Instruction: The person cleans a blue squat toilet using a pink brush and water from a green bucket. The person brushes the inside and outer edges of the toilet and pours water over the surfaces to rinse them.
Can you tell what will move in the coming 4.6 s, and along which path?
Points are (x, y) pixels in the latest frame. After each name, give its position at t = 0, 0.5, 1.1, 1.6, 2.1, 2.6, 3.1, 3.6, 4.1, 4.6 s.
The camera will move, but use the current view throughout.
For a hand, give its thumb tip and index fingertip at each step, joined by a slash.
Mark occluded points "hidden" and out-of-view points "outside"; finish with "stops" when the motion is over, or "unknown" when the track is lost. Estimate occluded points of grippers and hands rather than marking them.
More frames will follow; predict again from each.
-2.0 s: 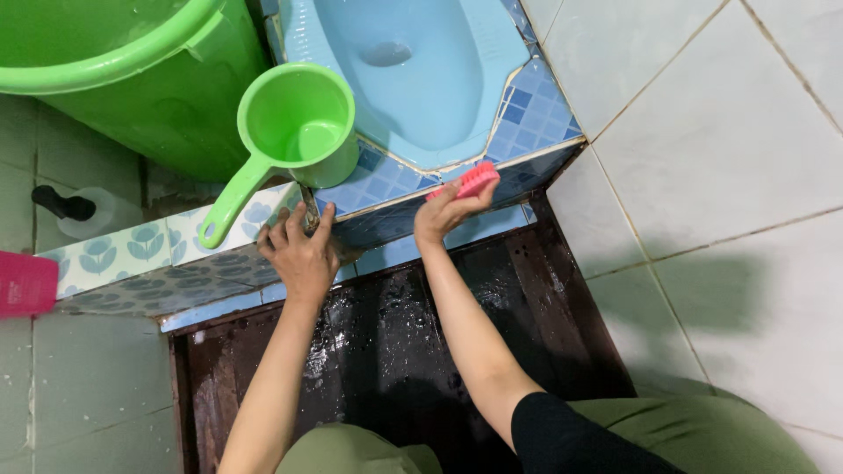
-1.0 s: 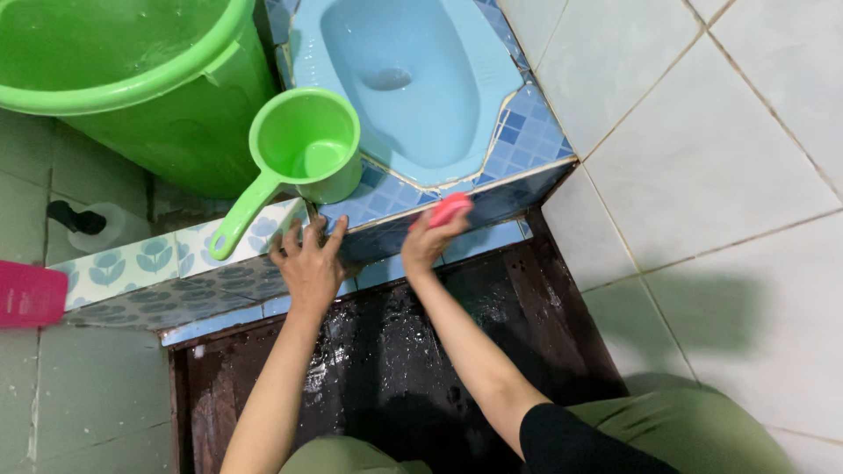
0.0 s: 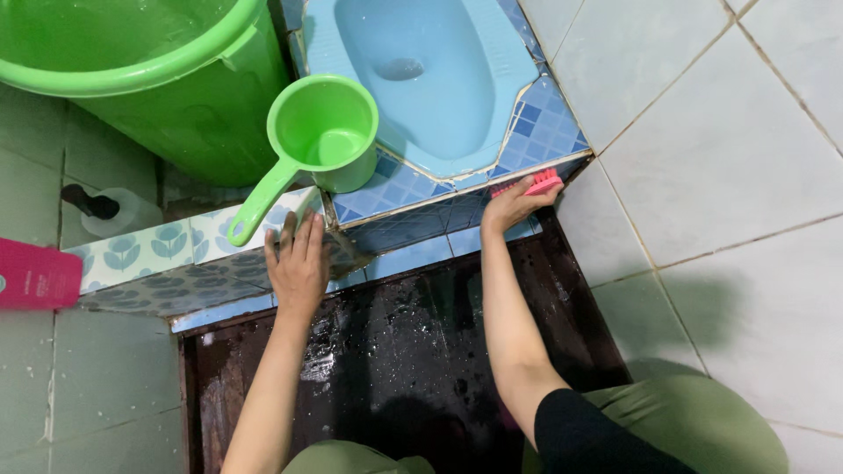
pink scrub brush: (528, 184) (348, 228) (523, 188) (389, 248) (384, 247) (385, 244) (381, 246) (382, 245) (448, 210) (390, 225)
left hand: (325, 247)/(317, 216) (319, 247)/(306, 221) (312, 244)/(303, 220) (313, 246)/(301, 222) (312, 244)/(300, 220) (313, 245)/(300, 221) (314, 241)/(300, 218) (309, 240)/(304, 218) (309, 241)/(306, 220) (329, 244)/(312, 219)
right hand: (516, 179)/(550, 187) (336, 242)/(344, 226) (515, 188)/(547, 192) (407, 255)/(371, 261) (387, 261)/(358, 262) (386, 258)/(356, 257) (381, 259)/(349, 259) (385, 259)/(353, 259) (452, 216)/(426, 214) (385, 233)/(382, 221)

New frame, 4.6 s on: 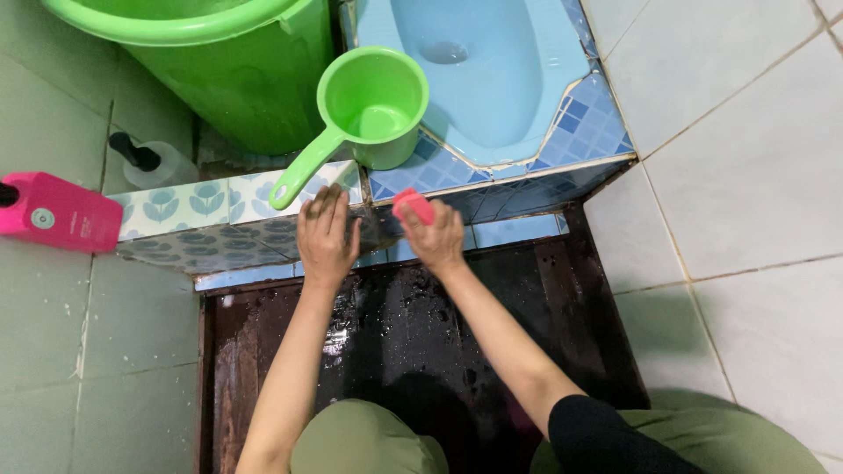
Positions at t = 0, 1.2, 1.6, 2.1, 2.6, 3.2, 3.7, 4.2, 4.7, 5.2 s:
pink scrub brush: (416, 208) (536, 187) (509, 201) (544, 202) (580, 196) (548, 200) (496, 203) (431, 211) (407, 212) (405, 230)
left hand: (356, 219)/(342, 192) (364, 211)/(348, 188) (366, 211)/(351, 186) (367, 212)/(351, 188) (370, 212)/(353, 187) (366, 211)/(354, 187) (363, 213)/(355, 188) (357, 211)/(354, 187) (343, 212)/(344, 189) (333, 210)/(340, 190)
right hand: (409, 216)/(410, 203) (521, 184)/(560, 183) (514, 194)/(540, 207) (555, 197)/(567, 205) (589, 187)/(597, 192) (557, 195)/(575, 203) (499, 200)/(526, 211) (420, 204)/(463, 215) (384, 214)/(432, 211) (412, 239)/(382, 239)

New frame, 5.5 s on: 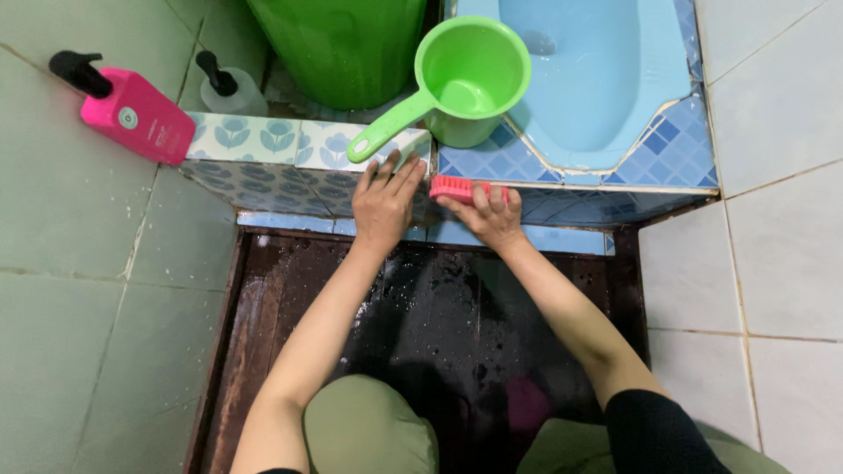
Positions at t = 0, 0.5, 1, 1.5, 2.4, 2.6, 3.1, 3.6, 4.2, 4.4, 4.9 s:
pink scrub brush: (469, 192) (494, 224) (463, 223) (480, 226) (506, 229) (596, 251) (588, 231) (575, 221) (553, 158) (528, 120) (504, 102)
green plastic water dipper: (465, 87) (465, 87) (465, 87) (465, 87) (465, 87) (465, 87) (465, 87) (465, 87) (485, 95) (481, 61) outside
left hand: (408, 184)/(421, 163) (407, 184)/(421, 164) (406, 187)/(423, 165) (411, 190)/(431, 165) (465, 222)/(477, 195) (481, 214)/(501, 187) (515, 206)/(538, 179) (537, 205)/(555, 183) (464, 125)/(436, 148) (453, 113)/(452, 124) outside
right hand: (456, 205)/(442, 200) (504, 236)/(470, 229) (470, 235)/(438, 223) (488, 243)/(460, 226) (520, 238)/(484, 233) (596, 269)/(589, 236) (597, 231)/(611, 237) (564, 221)/(606, 223) (531, 181)/(554, 145) (518, 140)/(527, 116) (495, 122)/(504, 87)

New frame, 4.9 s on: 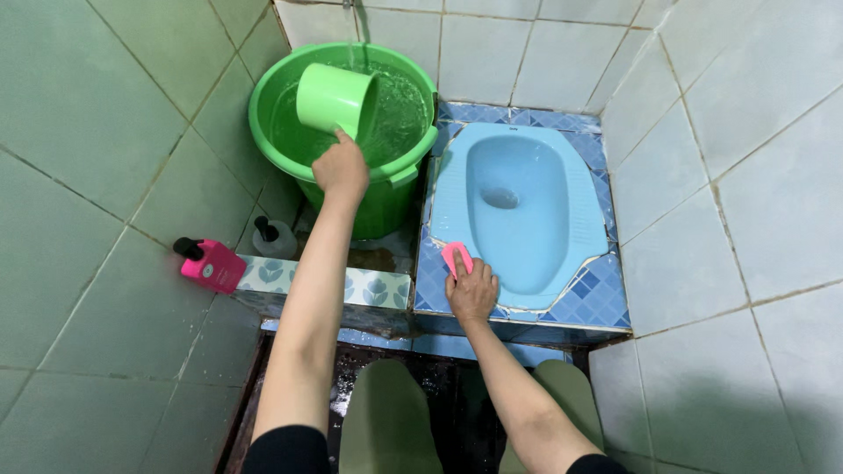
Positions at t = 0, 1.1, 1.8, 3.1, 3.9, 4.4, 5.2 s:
pink scrub brush: (458, 261) (425, 256) (441, 292) (513, 283) (448, 273) (453, 268) (444, 265)
green plastic water dipper: (337, 104) (329, 216) (381, 276) (436, 223) (373, 173) (320, 103) (359, 76)
left hand: (353, 154)/(340, 134) (324, 253)/(315, 255) (384, 350)/(376, 333) (432, 273)/(420, 270) (378, 236)/(369, 233) (338, 146)/(334, 146) (332, 114)/(347, 128)
right hand: (452, 276)/(457, 251) (413, 257)/(414, 253) (414, 292)/(425, 270) (508, 303)/(516, 279) (445, 286)/(445, 259) (453, 276)/(450, 250) (414, 189)/(440, 136)

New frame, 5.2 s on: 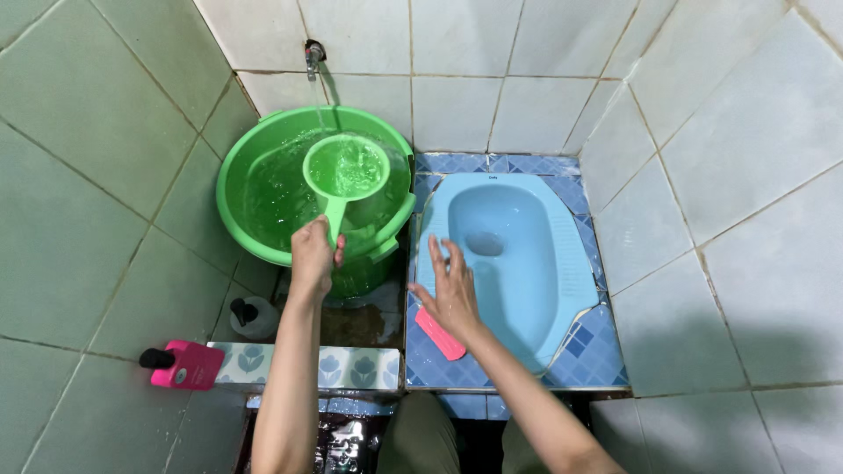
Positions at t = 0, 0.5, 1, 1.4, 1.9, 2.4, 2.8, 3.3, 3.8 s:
green plastic water dipper: (345, 176) (482, 258) (499, 150) (553, 126) (577, 178) (620, 243) (556, 345) (479, 242) (330, 211)
left hand: (321, 217)/(337, 228) (424, 282)/(440, 290) (466, 141)/(471, 142) (465, 157)/(470, 158) (451, 262)/(447, 250) (458, 293)/(454, 279) (478, 313)/(478, 300) (427, 250)/(430, 247) (287, 238)/(291, 237)
right hand: (410, 285)/(433, 235) (488, 287)/(498, 280) (505, 142)/(517, 134) (552, 140)/(567, 130) (575, 164)/(589, 155) (618, 244)/(638, 234) (561, 308)/(564, 320) (525, 229)/(511, 238) (348, 204)/(344, 207)

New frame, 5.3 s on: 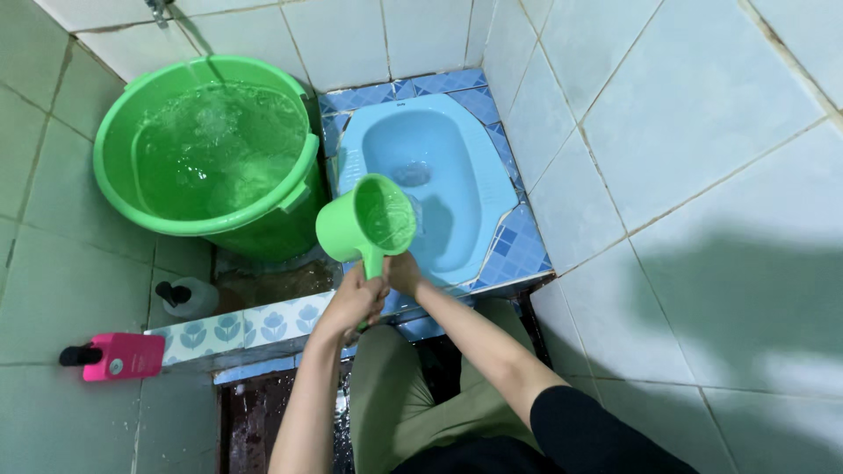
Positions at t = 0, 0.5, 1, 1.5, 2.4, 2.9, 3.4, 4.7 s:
pink scrub brush: hidden (479, 189) (493, 174) (499, 197) (488, 192) (417, 220) (428, 252) (402, 269)
green plastic water dipper: (366, 222) (454, 152) (408, 163) (360, 180) (347, 206) (241, 128) (237, 167) (334, 259)
left hand: (384, 282)/(384, 276) (455, 231)/(443, 194) (416, 218)/(414, 222) (372, 222)/(376, 216) (350, 258)/(354, 256) (270, 199)/(254, 181) (267, 178)/(253, 190) (307, 314)/(326, 327)
right hand: (368, 259)/(368, 244) (477, 175)/(474, 174) (484, 183)/(485, 161) (483, 197)/(491, 176) (474, 200)/(475, 179) (405, 228)/(411, 202) (412, 241)/(414, 228) (388, 282)/(391, 266)

